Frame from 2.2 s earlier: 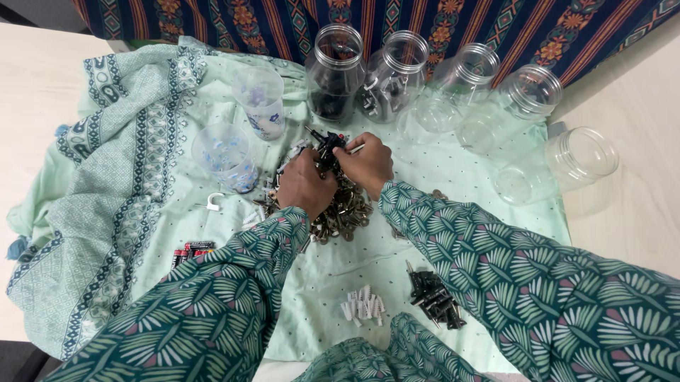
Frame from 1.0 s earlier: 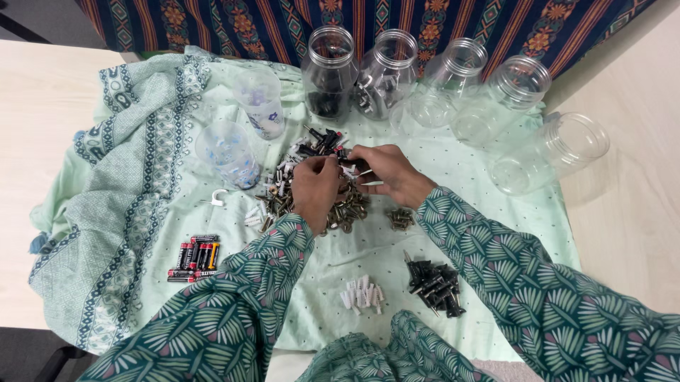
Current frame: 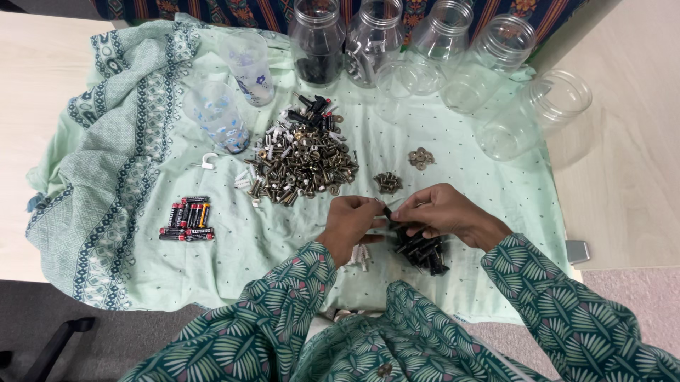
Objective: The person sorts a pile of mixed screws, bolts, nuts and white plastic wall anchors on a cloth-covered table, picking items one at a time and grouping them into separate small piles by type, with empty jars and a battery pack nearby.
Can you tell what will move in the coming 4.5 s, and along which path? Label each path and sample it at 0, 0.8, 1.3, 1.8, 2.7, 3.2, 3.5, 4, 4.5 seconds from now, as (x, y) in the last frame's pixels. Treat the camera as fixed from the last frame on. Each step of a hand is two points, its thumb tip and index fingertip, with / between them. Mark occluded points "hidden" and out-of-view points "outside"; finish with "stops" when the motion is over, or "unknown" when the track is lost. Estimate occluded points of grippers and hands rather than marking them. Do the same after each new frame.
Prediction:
black wall plug with nail: (389, 213) (433, 215) (437, 224) (431, 227) (431, 227) hidden hidden hidden hidden
left hand: (381, 204)/(382, 209) (414, 226)/(411, 216) (413, 240)/(411, 223) (408, 239)/(408, 222) (408, 237)/(399, 214) (397, 221)/(384, 202) (370, 189)/(353, 170) (323, 134)/(302, 123) (300, 108)/(287, 104)
right hand: (397, 214)/(401, 222) (440, 224)/(437, 215) (446, 232)/(442, 221) (445, 224)/(438, 214) (444, 222)/(429, 212) (412, 201)/(408, 195) (371, 178)/(368, 174) (323, 131)/(321, 120) (312, 131)/(311, 117)

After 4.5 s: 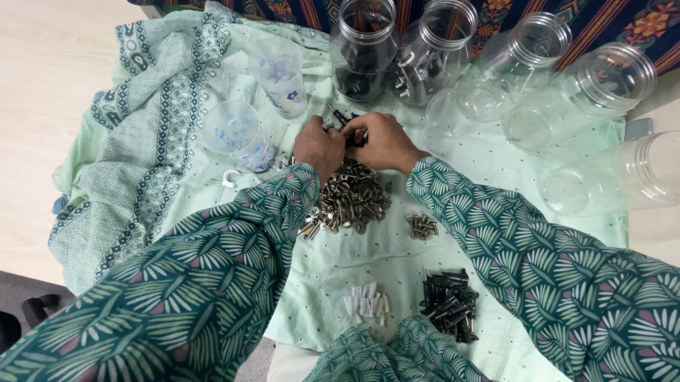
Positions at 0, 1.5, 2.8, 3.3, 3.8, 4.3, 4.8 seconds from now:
black wall plug with nail: hidden hidden hidden (360, 153) (374, 169) (430, 201) (468, 248)
black wall plug with nail: hidden hidden hidden (323, 124) (361, 160) (416, 204) (425, 235)
left hand: (335, 127)/(322, 121) (328, 135)/(309, 121) (339, 139)/(324, 122) (337, 125)/(324, 117) (361, 152)/(358, 150) (412, 215)/(411, 203) (427, 241)/(422, 234)
right hand: (345, 154)/(345, 138) (361, 166)/(362, 154) (358, 164)/(359, 152) (362, 162)/(360, 151) (379, 170)/(379, 176) (441, 211)/(439, 198) (477, 262)/(470, 247)

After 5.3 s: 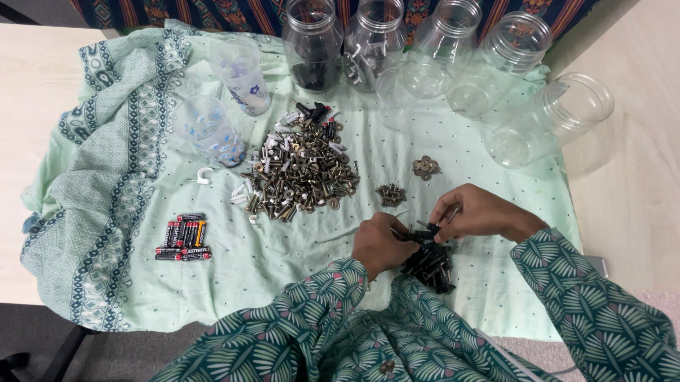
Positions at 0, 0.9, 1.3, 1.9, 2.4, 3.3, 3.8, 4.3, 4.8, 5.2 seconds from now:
left hand: (416, 247)/(402, 237) (404, 244)/(394, 236) (405, 243)/(395, 237) (365, 213)/(353, 209) (301, 192)/(295, 191) (284, 170)/(282, 163) (295, 178)/(289, 181) (297, 211)/(292, 212) (310, 227)/(311, 215) (314, 234)/(313, 228)
right hand: (441, 241)/(435, 229) (434, 243)/(433, 230) (433, 237)/(432, 229) (374, 209)/(374, 201) (311, 181)/(311, 175) (298, 155)/(301, 150) (319, 174)/(323, 166) (327, 224)/(326, 221) stops

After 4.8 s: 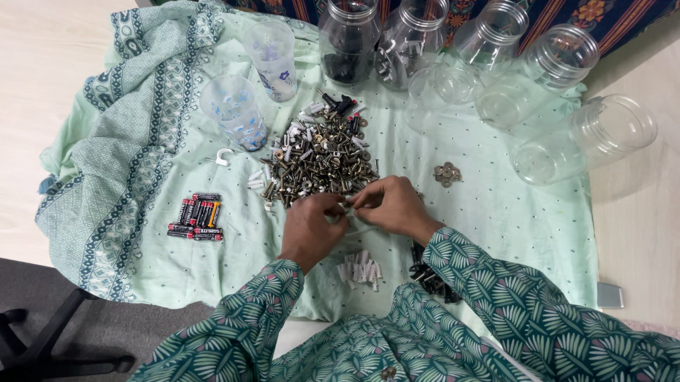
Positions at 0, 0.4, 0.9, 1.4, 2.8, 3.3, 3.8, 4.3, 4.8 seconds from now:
small bunch of metal washers: hidden hidden (349, 202) (350, 200) (397, 181) (440, 176) (456, 171) stops
left hand: (342, 216)/(344, 204) (346, 223)/(345, 217) (348, 203)/(345, 199) (351, 205)/(347, 196) (398, 184)/(399, 181) (445, 179)/(441, 176) (458, 168)/(460, 170) (456, 171)/(455, 165) (459, 176)/(453, 163)
right hand: (361, 212)/(357, 208) (360, 211)/(357, 207) (361, 201)/(362, 193) (364, 198)/(365, 196) (412, 179)/(408, 174) (459, 178)/(454, 171) (472, 173)/(468, 167) stops

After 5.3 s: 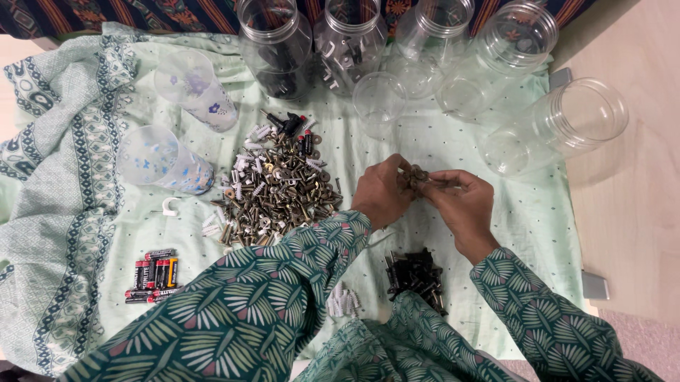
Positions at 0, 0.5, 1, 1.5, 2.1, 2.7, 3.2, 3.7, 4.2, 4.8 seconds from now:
black wall plug with nail: hidden hidden hidden hidden hidden hidden hidden (274, 116) (284, 129) (319, 180)
black wall plug with nail: hidden hidden hidden hidden hidden hidden hidden (255, 110) (265, 119) (292, 160)
left hand: (416, 191)/(406, 171) (389, 201)/(387, 179) (316, 234)/(316, 215) (284, 224)/(281, 210) (271, 146)/(254, 127) (270, 127)/(263, 123) (265, 126)/(254, 119) (267, 118)/(240, 101) (273, 120)/(245, 112) (301, 175)/(294, 170)
right hand: (424, 186)/(428, 178) (408, 194)/(410, 186) (370, 208)/(369, 201) (299, 213)/(297, 207) (273, 141)/(271, 123) (269, 120)/(280, 117) (272, 124)/(276, 118) (277, 118)/(279, 114) (280, 114)/(277, 115) (314, 168)/(308, 165)

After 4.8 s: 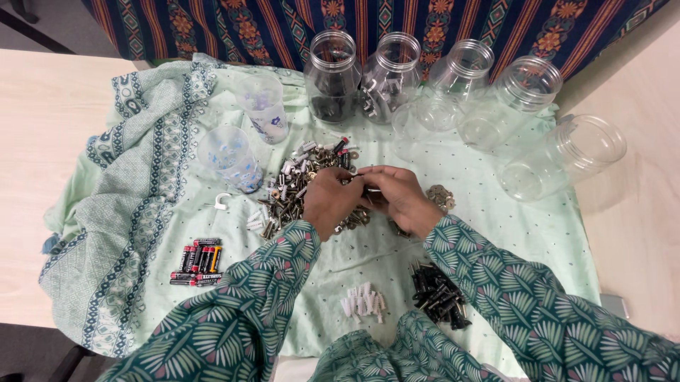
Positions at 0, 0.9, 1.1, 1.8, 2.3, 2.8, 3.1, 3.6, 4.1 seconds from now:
black wall plug with nail: (369, 189) (390, 212) (406, 211) (459, 241) (465, 259) (465, 265) (465, 265) hidden hidden
black wall plug with nail: (350, 168) (388, 227) (392, 225) (431, 245) (416, 258) (421, 255) (432, 255) (443, 267) (439, 269)
left hand: (359, 180)/(349, 178) (388, 239)/(373, 232) (400, 238)/(377, 230) (436, 260)/(420, 257) (421, 271)/(402, 270) (429, 268)/(405, 264) (441, 267)/(419, 265) (441, 278)/(437, 267) (437, 278)/(438, 267)
right hand: (366, 178)/(360, 176) (393, 213)/(391, 210) (411, 210)/(406, 205) (463, 247)/(459, 235) (467, 262)/(464, 257) (462, 239)/(468, 257) (462, 237)/(465, 256) (455, 243)/(462, 252) (456, 258)/(452, 263)

